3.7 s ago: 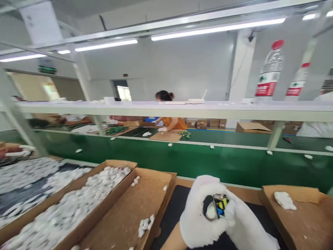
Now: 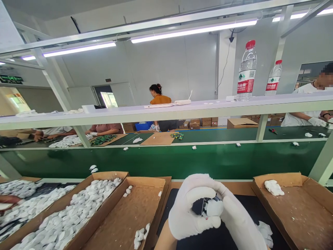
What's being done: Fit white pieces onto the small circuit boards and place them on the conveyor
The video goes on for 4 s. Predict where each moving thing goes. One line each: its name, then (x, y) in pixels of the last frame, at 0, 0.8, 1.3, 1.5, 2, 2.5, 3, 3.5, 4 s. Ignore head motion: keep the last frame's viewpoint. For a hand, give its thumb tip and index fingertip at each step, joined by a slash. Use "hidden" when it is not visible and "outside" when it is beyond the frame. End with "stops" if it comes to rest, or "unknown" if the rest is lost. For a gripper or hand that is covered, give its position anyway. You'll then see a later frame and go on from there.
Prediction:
small black circuit board: (206, 207) (205, 202) (213, 205) (211, 204) (210, 206) (208, 206) (206, 201) stops
left hand: (226, 226)/(218, 195) (216, 236)/(213, 194) (229, 222)/(219, 189) (228, 215)/(221, 195) (230, 243)/(223, 194) (226, 219)/(222, 194) (226, 226)/(220, 192) (223, 234)/(216, 193) (222, 236)/(217, 189)
right hand: (218, 196)/(205, 186) (222, 203)/(207, 211) (211, 209)/(204, 207) (210, 204)/(206, 214) (210, 208)/(212, 219) (208, 202)/(215, 216) (203, 200)/(209, 215) (208, 205)/(209, 211) (207, 213)/(208, 210)

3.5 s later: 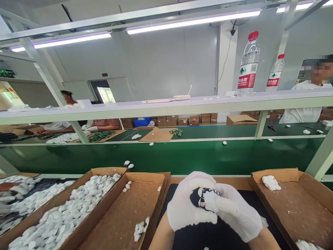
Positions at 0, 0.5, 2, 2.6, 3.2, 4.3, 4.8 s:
small black circuit board: (205, 198) (207, 199) (213, 194) (234, 184) (212, 202) (210, 169) (269, 171)
white putty piece: (210, 201) (213, 201) (217, 195) (237, 182) (215, 206) (210, 167) (269, 169)
left hand: (222, 228)/(215, 189) (220, 230)/(216, 184) (217, 208)/(215, 172) (225, 221)/(218, 173) (217, 230)/(218, 191) unknown
right hand: (207, 200)/(208, 206) (206, 208)/(207, 205) (210, 191)/(208, 194) (231, 178)/(229, 189) (207, 208)/(205, 210) (217, 172)/(218, 170) (221, 211)/(224, 207)

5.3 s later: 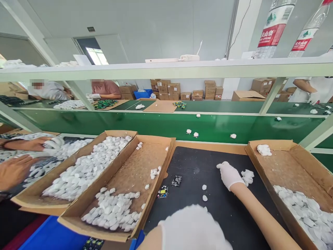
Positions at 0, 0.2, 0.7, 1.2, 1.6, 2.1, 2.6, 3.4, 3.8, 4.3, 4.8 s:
small black circuit board: (176, 181) (176, 181) (176, 181) (176, 181) (190, 166) (213, 142) (211, 137) (211, 143) (221, 139) (216, 147) (216, 149)
white putty piece: (219, 166) (218, 179) (215, 183) (219, 174) (224, 163) (232, 144) (224, 136) (217, 146) (228, 139) (222, 143) (221, 145)
left hand: (219, 232)/(221, 229) (203, 190)/(208, 190) (206, 185)/(208, 185) (212, 192)/(217, 182) (184, 181)/(188, 174) (209, 134)/(211, 129) (209, 136)/(210, 132) (210, 130)/(214, 142) (207, 143)/(204, 133) (225, 158)/(218, 137) (225, 165)/(219, 141)
right hand: (221, 173)/(215, 170) (216, 173)/(213, 170) (213, 179)/(214, 180) (211, 180)/(208, 179) (217, 174)/(217, 181) (240, 137)/(230, 131) (224, 134)/(220, 136) (215, 145)/(213, 132) (226, 136)/(218, 135) (226, 142)/(214, 145) (223, 140)/(215, 153)

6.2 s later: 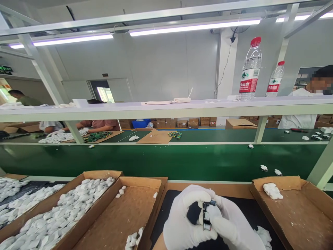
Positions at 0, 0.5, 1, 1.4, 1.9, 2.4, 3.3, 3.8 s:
small black circuit board: (207, 215) (206, 209) (207, 214) (202, 211) (204, 211) (204, 208) (203, 224) (205, 224)
white putty piece: (213, 215) (211, 209) (211, 212) (207, 212) (206, 220) (206, 216) (208, 227) (209, 225)
left hand: (223, 245)/(212, 200) (217, 218)/(213, 196) (224, 236)/(213, 199) (223, 237)/(210, 198) outside/(212, 202) (213, 241)/(210, 202) outside/(218, 211) outside/(216, 211)
right hand: (210, 211)/(196, 209) (212, 208)/(206, 213) (205, 206)/(195, 209) (207, 207)/(199, 209) (219, 221)/(205, 213) (216, 208)/(197, 209) (205, 221)/(214, 241) (201, 235)/(204, 233)

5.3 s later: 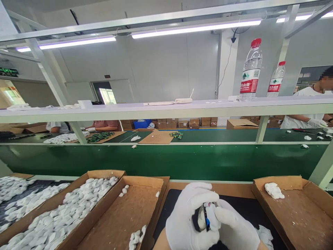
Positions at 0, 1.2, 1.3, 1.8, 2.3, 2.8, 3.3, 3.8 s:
white putty piece: (212, 216) (213, 208) (212, 209) (213, 207) (211, 212) (211, 209) (216, 215) (212, 212)
left hand: (216, 219)/(219, 196) (227, 230)/(217, 198) (225, 226)/(217, 199) (214, 210)/(217, 198) (224, 239)/(223, 195) (218, 210)/(219, 194) (232, 230)/(226, 202) (222, 224)/(221, 203)
right hand: (213, 209)/(213, 228) (210, 217)/(205, 215) (212, 215)/(205, 216) (204, 212)/(204, 219) (210, 205)/(213, 219) unknown

